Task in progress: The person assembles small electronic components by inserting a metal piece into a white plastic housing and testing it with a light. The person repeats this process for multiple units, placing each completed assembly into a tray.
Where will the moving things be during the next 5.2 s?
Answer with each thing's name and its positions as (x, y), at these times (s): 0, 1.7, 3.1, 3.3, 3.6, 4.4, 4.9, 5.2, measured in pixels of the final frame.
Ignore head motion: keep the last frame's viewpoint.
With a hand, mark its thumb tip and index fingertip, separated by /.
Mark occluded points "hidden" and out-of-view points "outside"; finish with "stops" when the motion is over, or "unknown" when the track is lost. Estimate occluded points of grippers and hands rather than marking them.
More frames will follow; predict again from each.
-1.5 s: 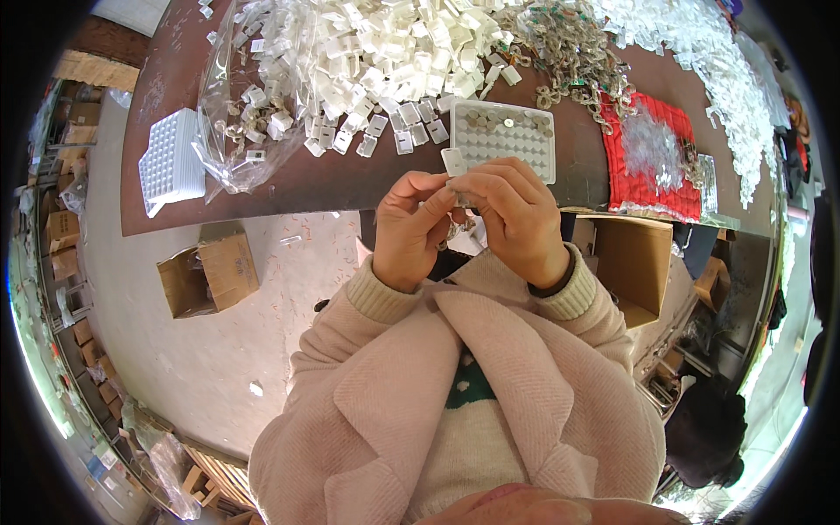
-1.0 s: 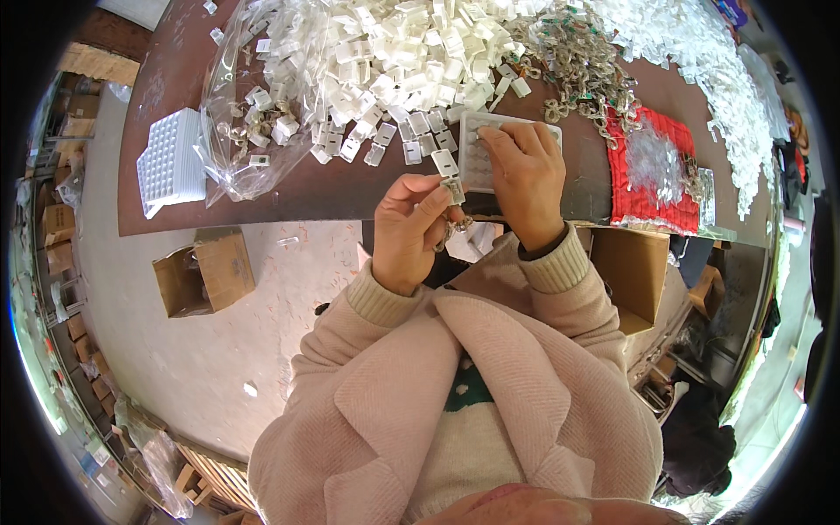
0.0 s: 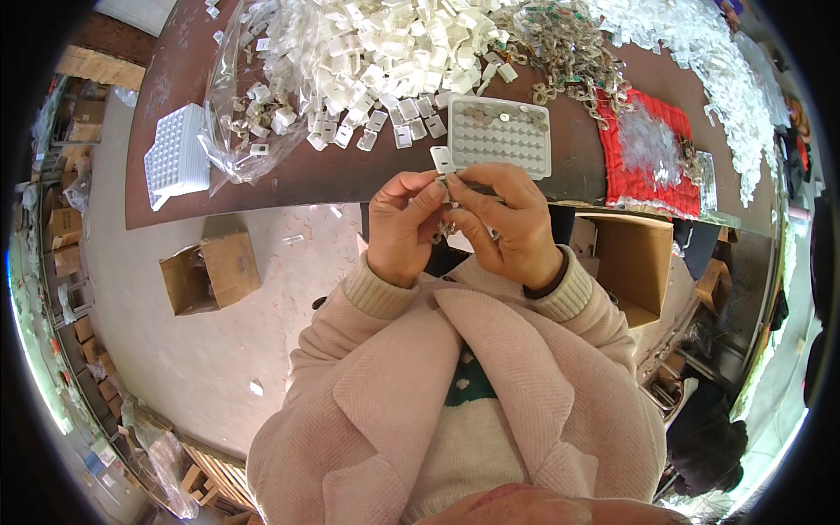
white plastic housing: (444, 168) (481, 200) (471, 199) (447, 183) (436, 204) (437, 192) (421, 201) (419, 205)
coiled LED wire with circuit board: (446, 228) (478, 245) (467, 239) (453, 229) (445, 229) (457, 237) (439, 238) (436, 241)
coiled LED wire with circuit board: hidden hidden (548, 91) (548, 91) (551, 90) (481, 229) (474, 202) (470, 200)
left hand: (429, 188)/(428, 177) (462, 189)/(478, 189) (452, 188)/(464, 173) (432, 171)/(454, 162) (440, 175)/(447, 175) (464, 187)/(472, 174) (454, 203)/(457, 181) (452, 207)/(452, 184)
right hand: (457, 215)/(455, 185) (619, 175)/(617, 164) (534, 160)/(532, 143) (561, 104)/(563, 97) (548, 97)/(559, 89) (505, 210)/(496, 197) (480, 201)/(478, 183) (479, 204)/(479, 185)

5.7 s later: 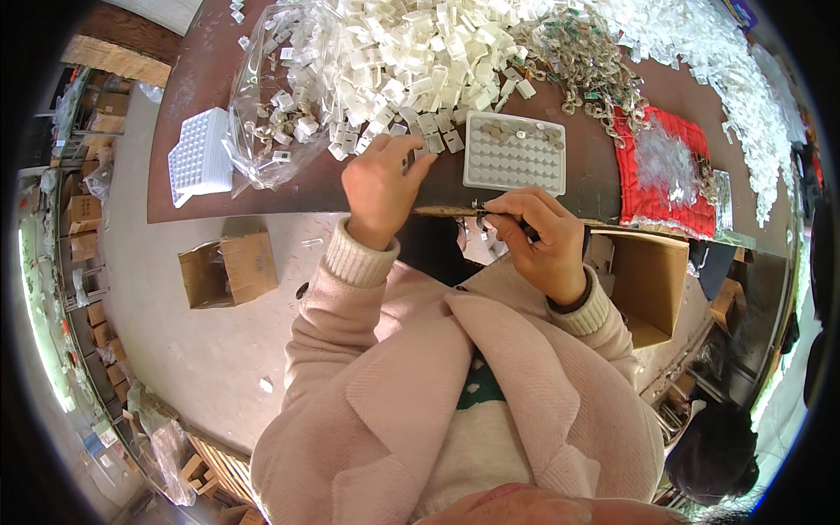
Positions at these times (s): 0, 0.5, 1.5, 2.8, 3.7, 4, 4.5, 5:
white plastic housing: hidden hidden (416, 217) (413, 217) (416, 197) (419, 201) (418, 195) (414, 191)
white plastic housing: hidden (463, 168) (437, 187) (433, 182) (444, 169) (447, 167) (444, 157) (444, 164)
coiled LED wire with circuit board: (483, 215) (504, 177) (463, 205) (489, 214) (466, 213) (451, 226) (447, 225) (453, 210)
left hand: (428, 155)/(420, 148) (437, 191)/(443, 183) (451, 214)/(438, 190) (433, 209)/(417, 200) (434, 187)/(429, 177) (443, 193)/(436, 180) (443, 187)/(438, 173) (433, 181)/(430, 171)
right hand: (499, 215)/(495, 204) (506, 183)/(505, 169) (476, 208)/(474, 193) (457, 221)/(458, 197) (497, 151)/(491, 138) (475, 193)/(462, 176) (471, 195)/(448, 169) (494, 138)/(488, 125)

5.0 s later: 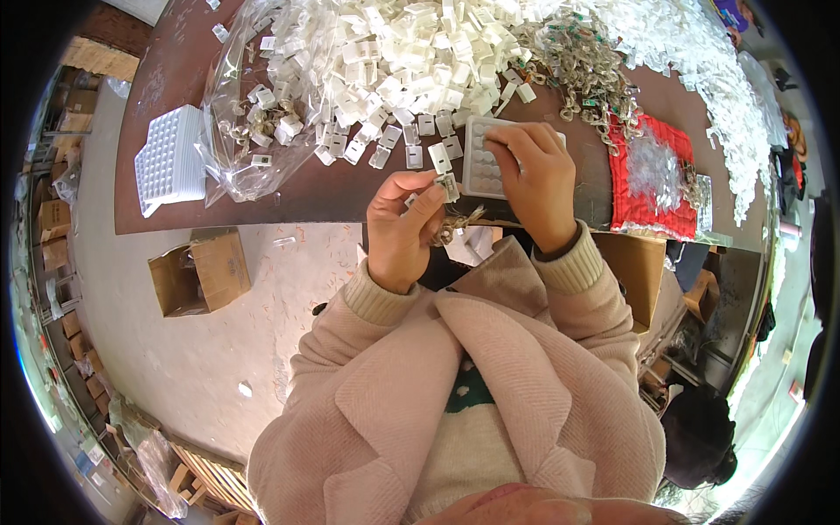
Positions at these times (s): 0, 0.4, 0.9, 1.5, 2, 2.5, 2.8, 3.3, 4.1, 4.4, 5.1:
white plastic housing: (411, 201) (416, 210) (412, 218) hidden hidden hidden hidden hidden hidden (455, 228) (447, 231)
white plastic housing: (444, 172) (451, 181) (453, 189) (456, 214) (435, 203) (461, 211) (468, 214) (466, 214) (496, 225) (496, 231) (491, 237)
coiled LED wire with circuit board: (457, 223) (459, 242) (458, 251) (455, 263) (444, 252) (469, 262) (475, 263) (472, 263) (493, 269) (487, 273) (475, 269)
left hand: (431, 189)/(428, 179) (435, 201)/(436, 191) (438, 211)/(441, 200) (428, 209)/(444, 197) (423, 207)/(439, 189) (444, 211)/(454, 194) (446, 214)/(458, 197) (446, 212)/(456, 194) (478, 223)/(484, 214) (477, 223)/(480, 211) (481, 242)/(479, 226)
right hand: (496, 145)/(492, 131) (476, 198)/(469, 190) (477, 224)/(471, 195) (474, 231)/(472, 218) (468, 228)/(461, 215) (630, 199)/(640, 188) (623, 206)/(629, 202) (625, 205)/(629, 199) (604, 215)/(604, 208) (525, 232)/(519, 214) (516, 238)/(516, 232)

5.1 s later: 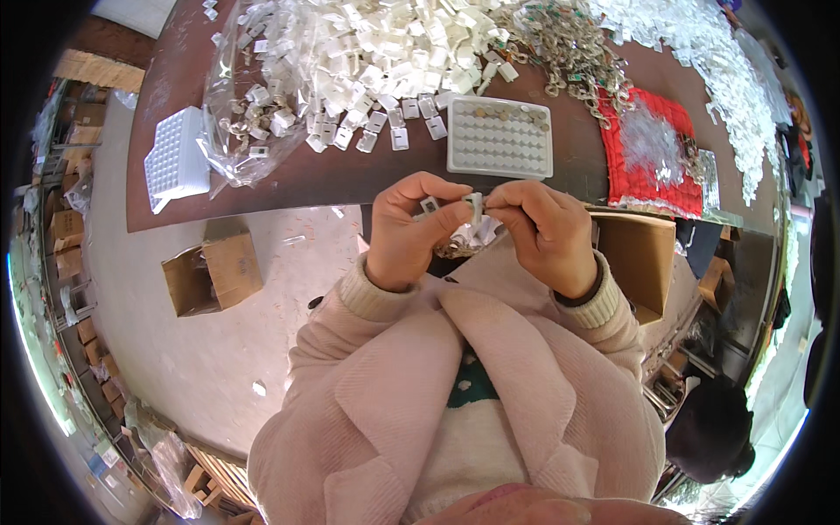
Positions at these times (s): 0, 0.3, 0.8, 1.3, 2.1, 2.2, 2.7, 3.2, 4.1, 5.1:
white plastic housing: (429, 205) (413, 198) hidden hidden hidden hidden hidden hidden hidden hidden
white plastic housing: (474, 209) (461, 197) hidden hidden hidden hidden hidden hidden hidden hidden
white plastic housing: hidden hidden hidden (472, 182) (446, 185) (446, 185) (465, 186) (476, 187) (436, 180) (430, 170)
coiled LED wire with circuit board: (459, 241) (442, 231) hidden hidden hidden hidden hidden hidden hidden hidden
coiled LED wire with circuit board: hidden hidden hidden hidden hidden hidden (588, 101) (520, 177) (472, 195) (448, 195)
left hand: (464, 214)/(461, 198) (442, 192)/(437, 177) (366, 133)/(358, 123) (453, 203)/(450, 191) (439, 196)/(442, 183) (439, 197)/(443, 183) (458, 201)/(463, 191) (474, 206)/(476, 181) (445, 201)/(436, 177) (439, 200)/(425, 184)
right hand: (500, 209)/(498, 202) (490, 205)/(490, 194) (492, 203)/(492, 188) (484, 184)/(484, 167) (497, 53)/(513, 47) (507, 54)/(520, 50) (582, 99)/(588, 87) (530, 180)/(539, 164) (487, 197)/(483, 178) (467, 210)/(459, 181)

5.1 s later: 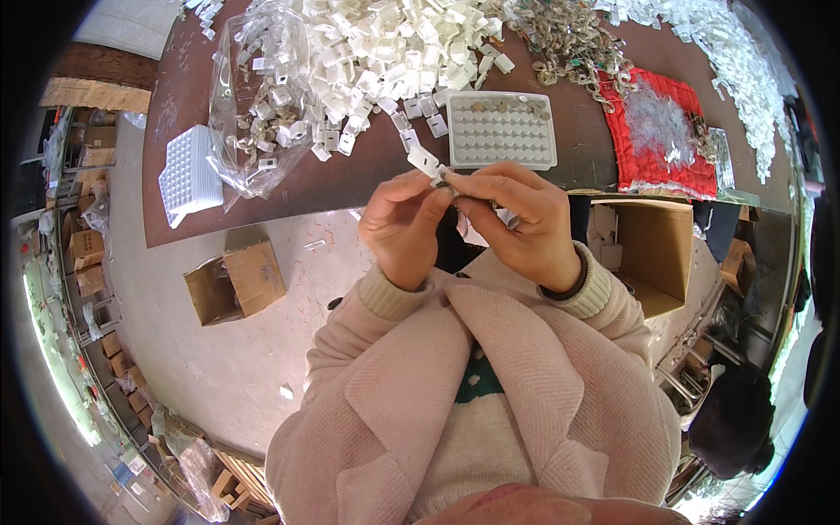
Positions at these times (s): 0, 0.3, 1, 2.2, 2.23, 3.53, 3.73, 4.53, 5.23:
white plastic housing: (429, 168) (435, 173) (420, 157) (453, 148) (453, 150) (450, 159) (449, 157) (455, 162) (461, 183)
coiled LED wire with circuit board: (449, 192) (454, 207) (449, 206) (464, 201) (465, 202) (460, 212) (459, 210) (461, 220) (462, 224)
left hand: (441, 198)/(425, 183) (441, 199)/(424, 185) (411, 177)/(409, 165) (449, 176)/(443, 159) (449, 178)/(443, 160) (433, 174)/(441, 164) (435, 172)/(440, 162) (440, 185)/(442, 173) (440, 186)/(452, 175)
right hand: (469, 205)/(458, 177) (468, 198)/(471, 179) (526, 118)/(520, 101) (481, 175)/(477, 162) (479, 177)/(476, 162) (499, 163)/(483, 135) (524, 122)/(521, 105) (477, 178)/(472, 168) (472, 177)/(465, 161)

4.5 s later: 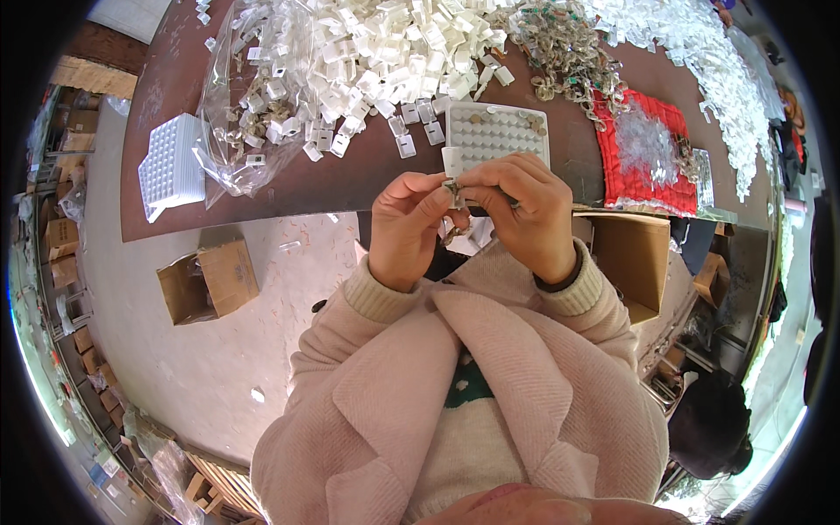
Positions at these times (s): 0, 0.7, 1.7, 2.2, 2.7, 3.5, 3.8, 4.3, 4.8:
white plastic housing: (453, 172) (459, 193) (446, 196) (450, 191) (440, 193) (455, 202) (454, 203) (458, 201) (488, 206)
coiled LED wire with circuit board: (455, 230) (457, 234) (450, 234) (452, 228) (444, 227) (456, 238) (453, 239) (458, 237) (488, 243)
left hand: (436, 194)/(439, 181) (437, 195)/(449, 184) (424, 187)/(440, 187) (433, 181)/(444, 181) (423, 182)/(434, 179) (435, 193)/(449, 186) (436, 193)/(449, 189) (439, 191)/(452, 188) (467, 204)/(475, 189)
right hand: (475, 189)/(472, 179) (471, 188)/(466, 171) (563, 155)/(566, 138) (603, 137)/(605, 134) (628, 130)/(631, 127) (620, 185)/(624, 182) (624, 179)/(627, 174) (642, 166)/(644, 161) (547, 198)/(547, 190)

